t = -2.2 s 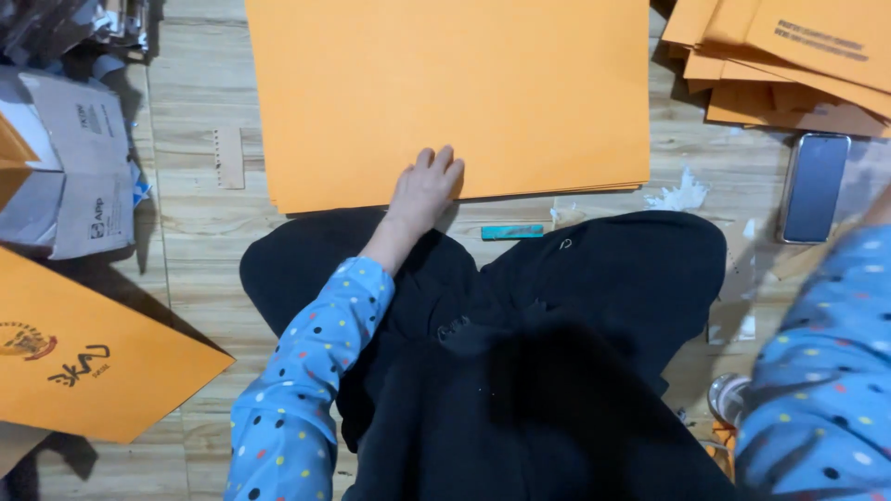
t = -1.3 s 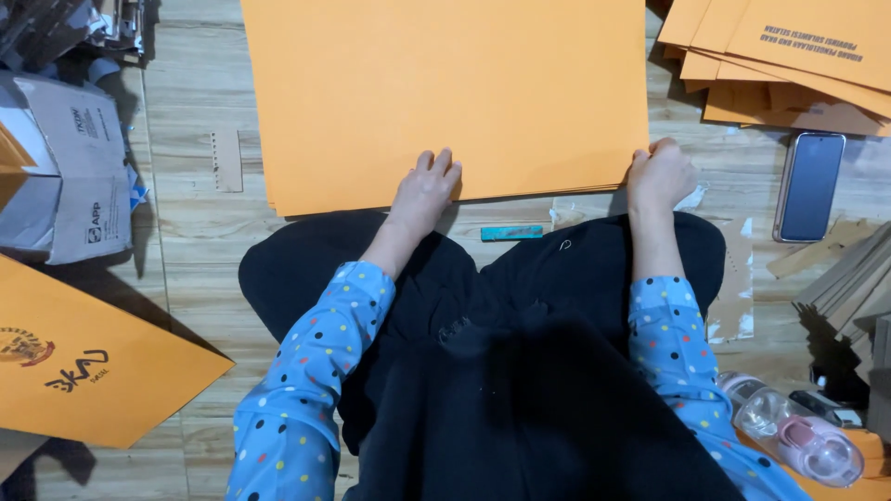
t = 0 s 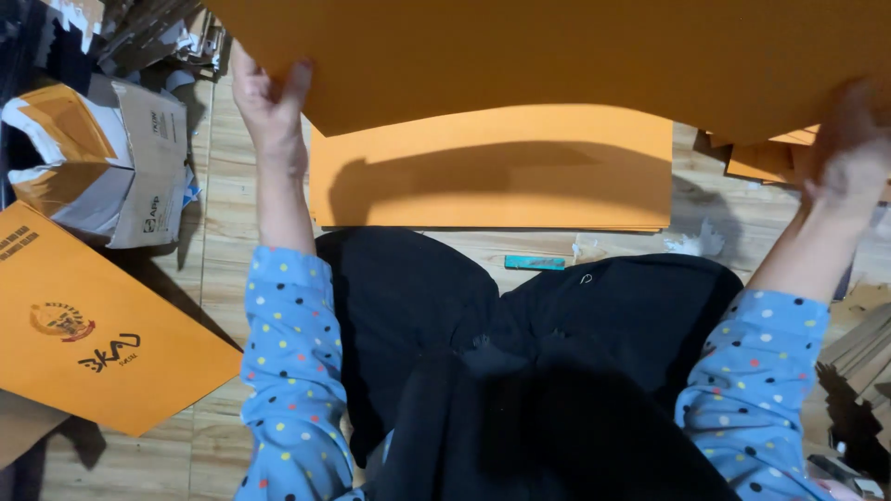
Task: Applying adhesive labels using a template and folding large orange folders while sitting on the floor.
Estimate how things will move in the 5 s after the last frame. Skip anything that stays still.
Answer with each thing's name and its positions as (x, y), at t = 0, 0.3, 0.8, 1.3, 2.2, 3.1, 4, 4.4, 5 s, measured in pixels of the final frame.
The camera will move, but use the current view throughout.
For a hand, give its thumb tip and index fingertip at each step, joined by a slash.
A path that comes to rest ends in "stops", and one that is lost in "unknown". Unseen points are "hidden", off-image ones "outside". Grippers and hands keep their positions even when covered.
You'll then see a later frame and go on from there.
orange printed folder: (557, 49) (550, 65) (574, 94) (529, 121) (517, 138) (525, 130) (524, 144) stops
small cardboard template: (277, 172) (277, 172) (277, 172) (277, 172) (277, 172) (276, 158) (439, 187) stops
left hand: (314, 66)/(274, 26) (348, 104)/(331, 81) (380, 110)/(368, 89) (429, 131)/(415, 138) (448, 140)/(428, 138) (282, 185)/(259, 121) (426, 221)/(438, 169) stops
right hand: (833, 85)/(854, 51) (755, 119)/(787, 100) (791, 107)/(806, 93) (505, 154)/(502, 138) (531, 136)/(580, 88) stops

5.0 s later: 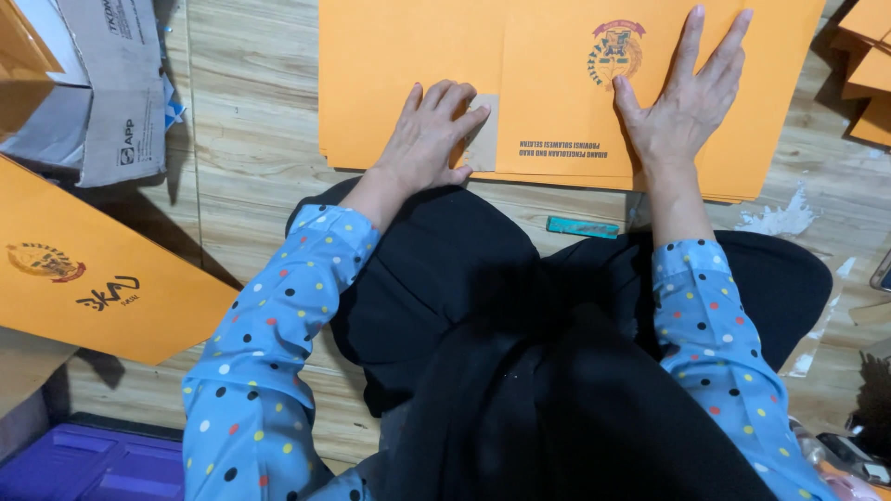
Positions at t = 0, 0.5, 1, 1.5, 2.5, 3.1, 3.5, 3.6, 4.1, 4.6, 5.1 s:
left hand: (467, 174)/(482, 113) (463, 131)/(470, 126) (467, 173)/(470, 124) (463, 169)/(470, 122) (464, 172)/(471, 123) (464, 173)/(471, 123) (465, 154)/(473, 121) (465, 133)/(471, 124) (458, 164)/(473, 123) (458, 167)/(474, 120) (467, 170)/(475, 121)

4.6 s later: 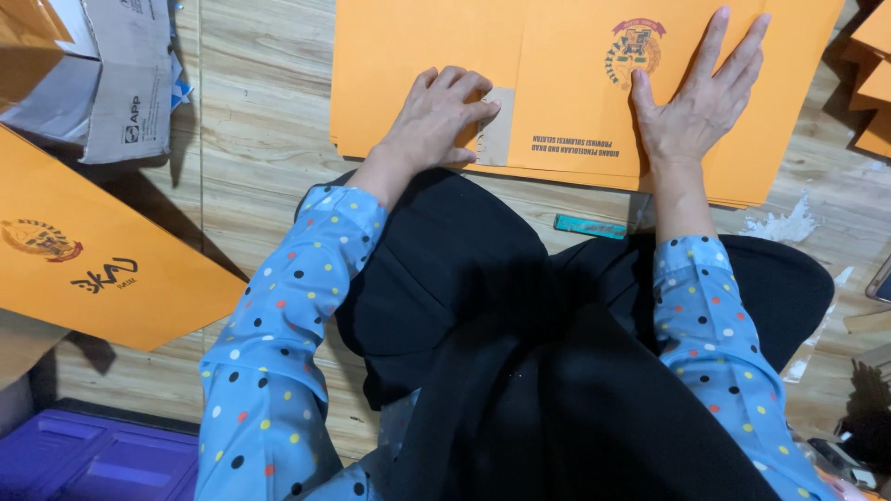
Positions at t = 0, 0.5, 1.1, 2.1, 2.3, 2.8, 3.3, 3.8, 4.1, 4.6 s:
orange printed folder: (618, 81) (619, 79) (619, 82) (625, 79) (628, 70) (632, 50) (628, 32) (633, 28) (637, 53) (628, 57)
left hand: (470, 161)/(490, 113) (480, 163)/(491, 114) (485, 161)/(489, 114) (473, 134)/(499, 108) (516, 116)/(525, 101) (598, 119)/(627, 78) (592, 122)/(623, 79) (589, 125)/(620, 84) (595, 116)/(625, 83) (620, 125)/(659, 92)
right hand: (636, 62)/(726, 12) (636, 64)/(724, 13) (636, 63)/(724, 12) (638, 62)/(723, 11) (641, 60)/(722, 10) (650, 106)/(733, 69) outside outside (653, 163)/(718, 111) (601, 237)/(624, 211)

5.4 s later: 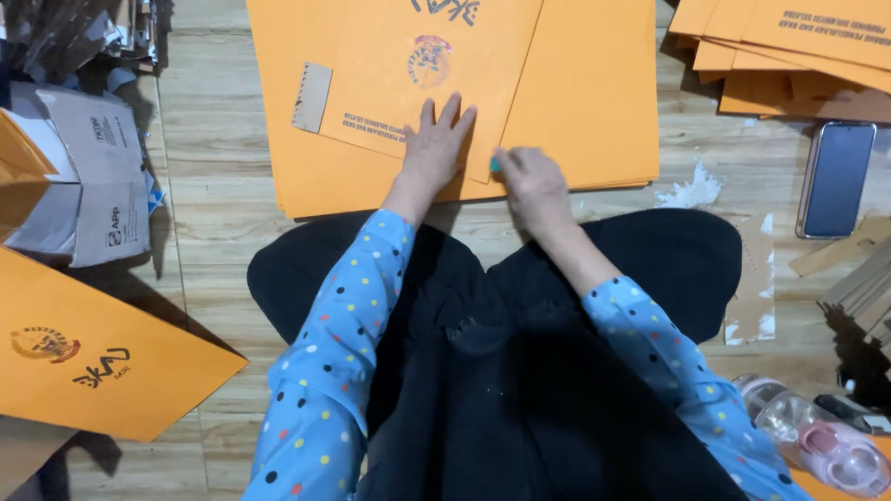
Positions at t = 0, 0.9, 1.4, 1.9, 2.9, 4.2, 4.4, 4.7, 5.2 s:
orange printed folder: (432, 72) (415, 11) (417, 66) (415, 72) (874, 1) stops
orange printed folder: (578, 104) (578, 104) (578, 104) (578, 104) (578, 104) (449, 87) (428, 88) stops
small teal rectangular tool: (497, 166) (486, 205) (479, 229) (492, 245) stops
left hand: (455, 171)/(473, 111) (441, 165)/(470, 99) (451, 172)/(466, 103) (460, 170)/(451, 113) (461, 203)/(461, 151) (491, 157)/(485, 148) (527, 121)/(536, 112) (548, 118)/(549, 112) (525, 121)/(526, 126)
right hand: (502, 171)/(497, 155) outside (480, 223)/(480, 212) (474, 154)/(498, 152) (857, 59)/outside (634, 112)/(642, 106) (545, 134)/(568, 123) (536, 139)/(564, 108) (615, 56)/(654, 40)

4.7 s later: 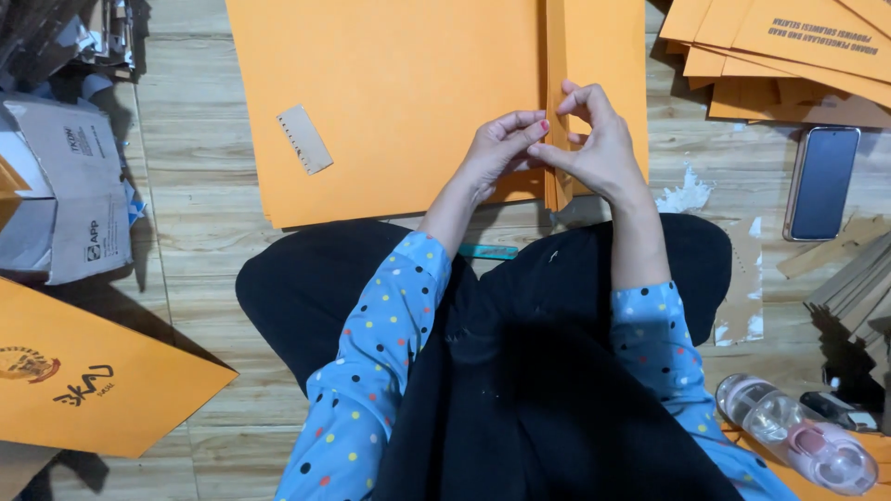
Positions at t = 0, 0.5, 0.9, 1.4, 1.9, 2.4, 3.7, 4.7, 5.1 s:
orange printed folder: (418, 100) (415, 97) (432, 90) (516, 58) outside (509, 14) (494, 92) (496, 93) (499, 99)
small cardboard template: (303, 139) (303, 139) (303, 139) (303, 139) (303, 139) (303, 139) (303, 139) (293, 142) (380, 158)
left hand: (543, 125)/(544, 118) (520, 126)/(521, 132) (422, 127)/(399, 92) (356, 128)/(301, 108) (239, 20)/outside (274, 74)/(239, 48) (423, 115)/(415, 105) (319, 171)/(271, 116) (395, 187)/(376, 126)
right hand: (532, 148)/(561, 116) (613, 65)/(651, 48) (588, 56)/(604, 52) unknown

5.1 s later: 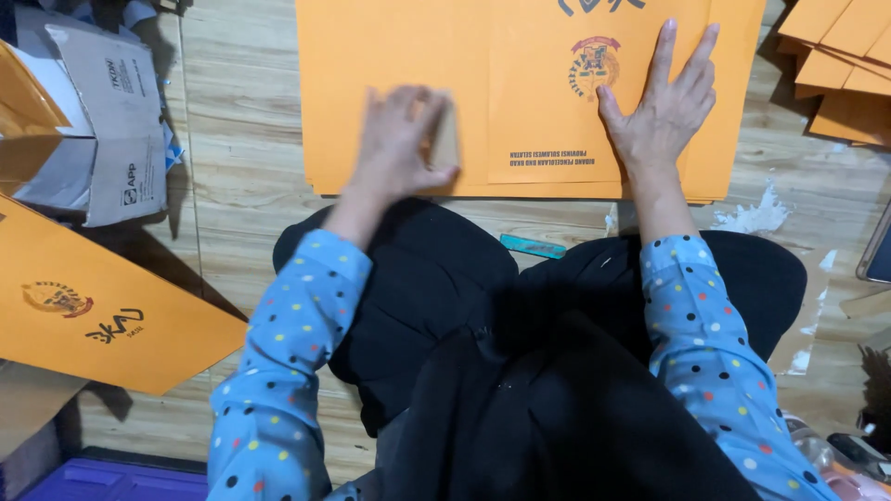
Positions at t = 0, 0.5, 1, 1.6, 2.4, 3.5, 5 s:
orange printed folder: (588, 86) (588, 93) (593, 53) (606, 39) (604, 38) (604, 37) (593, 83)
small cardboard template: (443, 136) (475, 144) (496, 147) (500, 164) (495, 182) (500, 188) (474, 181)
left hand: (451, 168)/(440, 98) (480, 185)/(477, 124) (483, 183)/(485, 125) (480, 182)/(479, 128) (481, 177)/(479, 124) (482, 178)/(479, 124) (476, 180)/(475, 129)
right hand: (601, 79)/(674, 23) (600, 80)/(674, 24) (611, 80)/(683, 23) (607, 120)/(674, 65) (599, 163)/(660, 109) (601, 164)/(656, 110) (612, 144)/(678, 100)

